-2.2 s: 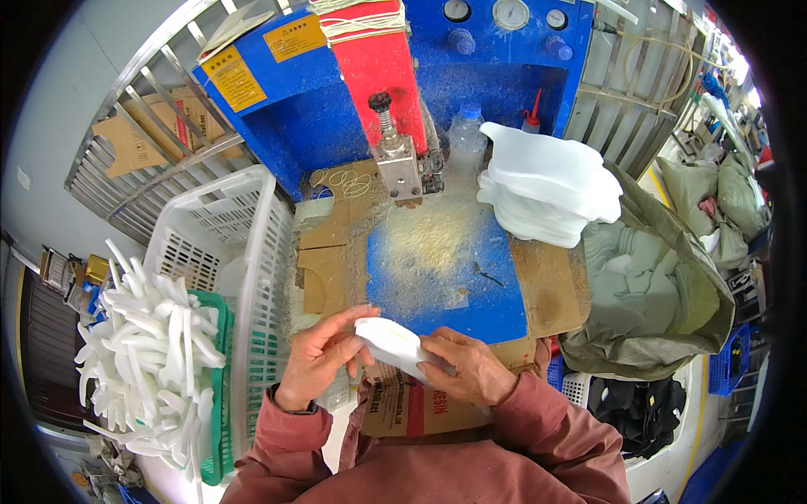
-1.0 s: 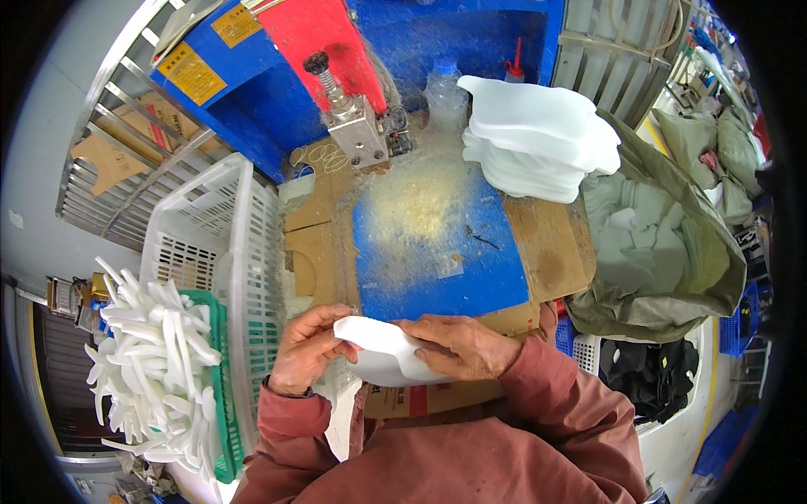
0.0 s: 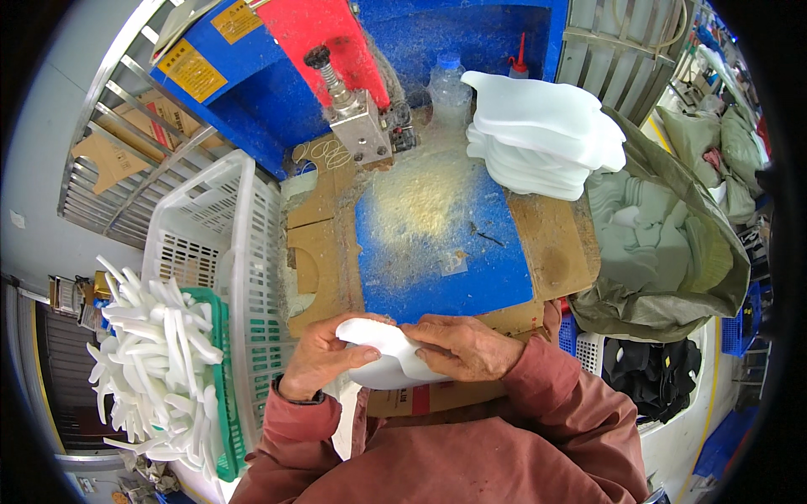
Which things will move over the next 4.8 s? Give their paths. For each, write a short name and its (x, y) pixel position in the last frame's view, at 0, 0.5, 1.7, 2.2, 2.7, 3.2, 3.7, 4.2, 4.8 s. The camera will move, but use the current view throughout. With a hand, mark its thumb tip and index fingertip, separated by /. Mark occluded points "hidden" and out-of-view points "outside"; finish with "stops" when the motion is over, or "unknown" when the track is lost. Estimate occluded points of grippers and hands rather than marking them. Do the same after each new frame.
white foam panel with attached padding strip: (392, 354) (390, 356) (428, 314) (358, 278) (263, 249) hidden hidden hidden hidden
flat white foam panel: (543, 117) (543, 117) (543, 117) (543, 117) (543, 117) (540, 116) (564, 60) (491, 225) (389, 300)
left hand: (377, 353)/(383, 318) (376, 336)/(379, 325) (360, 319)/(363, 310) (282, 290)/(280, 284) (176, 278)/(182, 262) (188, 247)/(180, 209) (425, 285)/(429, 243) (484, 316)/(488, 287) (355, 331)/(350, 297)
right hand: (425, 358)/(401, 334) (425, 357)/(403, 342) (484, 310)/(471, 288) (439, 270)/(436, 251) (474, 236)/(454, 211) (554, 144)/(546, 121) (640, 98)/(630, 70) (534, 280)/(529, 262) (439, 250)/(434, 240)

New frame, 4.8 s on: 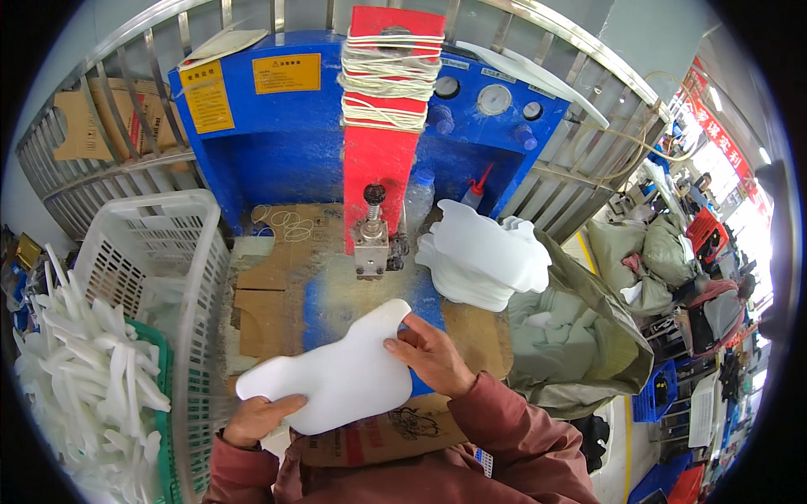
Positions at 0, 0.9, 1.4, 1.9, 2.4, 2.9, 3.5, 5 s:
flat white foam panel: (338, 378) (316, 335) (349, 320) (368, 306) (360, 305) (379, 314) (407, 321) (384, 360)
left hand: (303, 400)/(299, 369) (273, 347)/(268, 315) (302, 328)/(301, 299) (322, 314)/(323, 291) (310, 311)/(309, 282) (327, 321)/(324, 285) (355, 326)/(354, 291) (319, 383)/(307, 350)
right hand: (389, 343)/(384, 334) (377, 306)/(370, 290) (411, 291)/(402, 274) (433, 279)/(422, 266) (426, 276)/(413, 268) (445, 292)/(434, 280) (471, 306)/(461, 293) (445, 340)/(437, 338)

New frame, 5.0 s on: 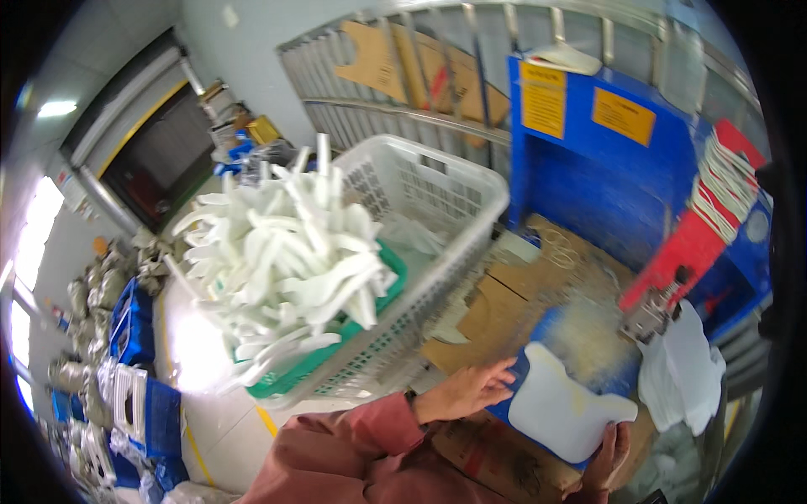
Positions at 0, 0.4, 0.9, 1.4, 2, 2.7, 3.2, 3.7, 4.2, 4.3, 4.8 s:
flat white foam panel: (562, 409) (541, 418) (541, 418) (541, 418) (541, 418) (541, 418) (534, 418) (532, 418) stops
curved white foam padding strip: (334, 290) (334, 290) (334, 255) (273, 232) (537, 381) (558, 413) (547, 405) stops
left hand: (509, 394)/(518, 362) (297, 308)/(303, 282) (314, 277)/(317, 255) (249, 266)/(245, 224) (518, 419)/(538, 371) (503, 400)/(516, 377) (504, 373)/(507, 365) (513, 362)/(509, 360) (511, 363)/(508, 358) (510, 364)/(507, 358) (514, 360)/(517, 351)
right hand: (608, 426)/(604, 420) (603, 432)/(604, 427) (588, 441)/(590, 434) (585, 429)/(585, 421) (537, 436)/(547, 411) (551, 450)/(570, 421) (541, 437)/(555, 408) (545, 425)/(557, 398) (541, 424)/(551, 398) stops

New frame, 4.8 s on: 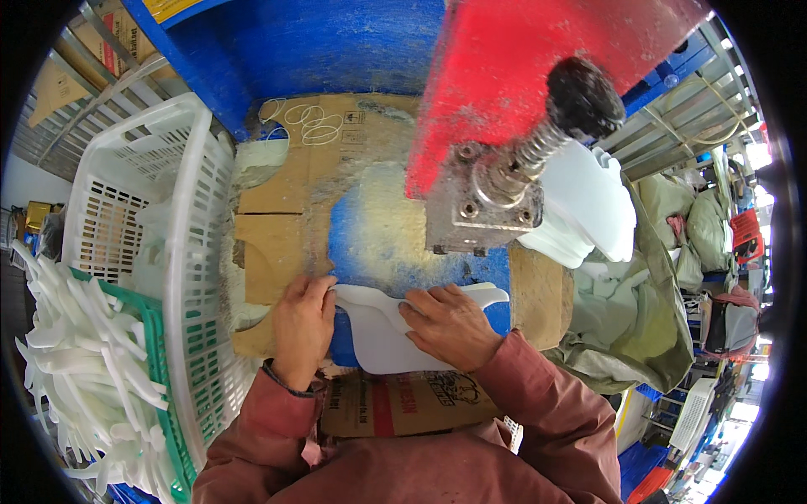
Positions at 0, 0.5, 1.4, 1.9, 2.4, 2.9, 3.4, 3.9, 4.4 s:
flat white foam panel: (401, 340) (416, 342) (418, 343) (412, 329) (404, 329) (406, 330) (405, 329) (404, 327) (415, 314)
curved white foam padding strip: (403, 315) (418, 317) (415, 316) (403, 312) (405, 310) (407, 310) (406, 310) (405, 309) (413, 300)
left hand: (333, 291)/(330, 279) (374, 304)/(375, 285) (373, 307)/(374, 291) (433, 329)/(444, 304) (435, 327)/(450, 303) (436, 328)/(449, 301) (437, 327)/(449, 301) (436, 327)/(451, 301) (444, 322)/(453, 297)
right hand: (416, 334)/(410, 313) (465, 322)/(462, 301) (469, 297)/(468, 289) (467, 296)/(465, 286) (486, 301)/(488, 290) (488, 298)/(493, 291) (490, 293)/(493, 290) (488, 288)/(495, 286) (489, 281)/(499, 279)

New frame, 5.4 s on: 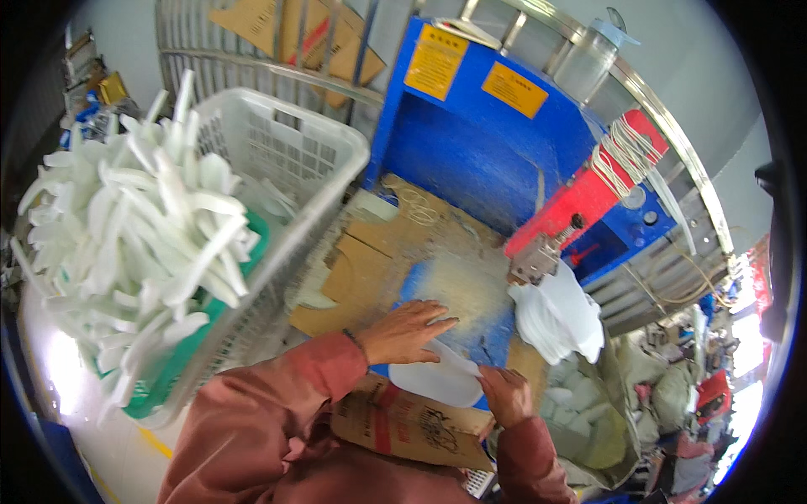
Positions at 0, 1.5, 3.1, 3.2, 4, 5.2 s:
flat white foam panel: (567, 309) (580, 300) (406, 304) (406, 304) (442, 302) (472, 293)
left hand: (438, 349)/(454, 319) (386, 309)/(396, 272) (366, 292)/(370, 267) (368, 290)/(372, 266) (406, 287)/(410, 267) (440, 272)/(444, 256)
right hand: (482, 380)/(482, 370) (586, 332)/(588, 314) (465, 308)/(460, 293) (466, 307)/(462, 292) (496, 313)/(495, 298) (525, 304)/(521, 295)

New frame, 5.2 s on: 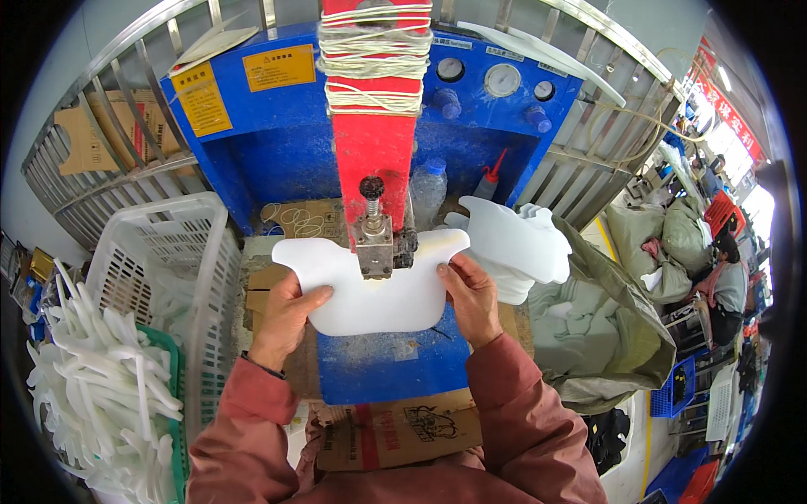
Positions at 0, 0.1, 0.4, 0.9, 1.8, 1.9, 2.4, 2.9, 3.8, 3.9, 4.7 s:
flat white foam panel: (375, 290) (374, 295) (385, 301) (403, 316) (444, 330) (446, 330) (463, 332) (390, 378) stops
curved white foam padding strip: hidden hidden hidden hidden hidden hidden hidden hidden (67, 407) (102, 401) (395, 375)
left hand: (328, 290)/(328, 268) (325, 295)/(325, 272) (337, 302)/(336, 277) (354, 317)/(354, 288) (399, 328)/(399, 295) (402, 328)/(402, 295) (420, 334)/(422, 312) (234, 429)/(210, 401) (96, 448)/(74, 431) (126, 445)/(103, 422) (390, 397)/(395, 381)
right hand: (440, 269)/(434, 259) (439, 273)/(433, 262) (453, 282)/(446, 270) (472, 302)/(463, 289) (507, 320)/(501, 309) (508, 320)/(502, 310) (522, 328)/(516, 315) (473, 337)/(474, 350) (452, 345)/(452, 345) (433, 359)/(429, 351) (406, 404)/(402, 371)

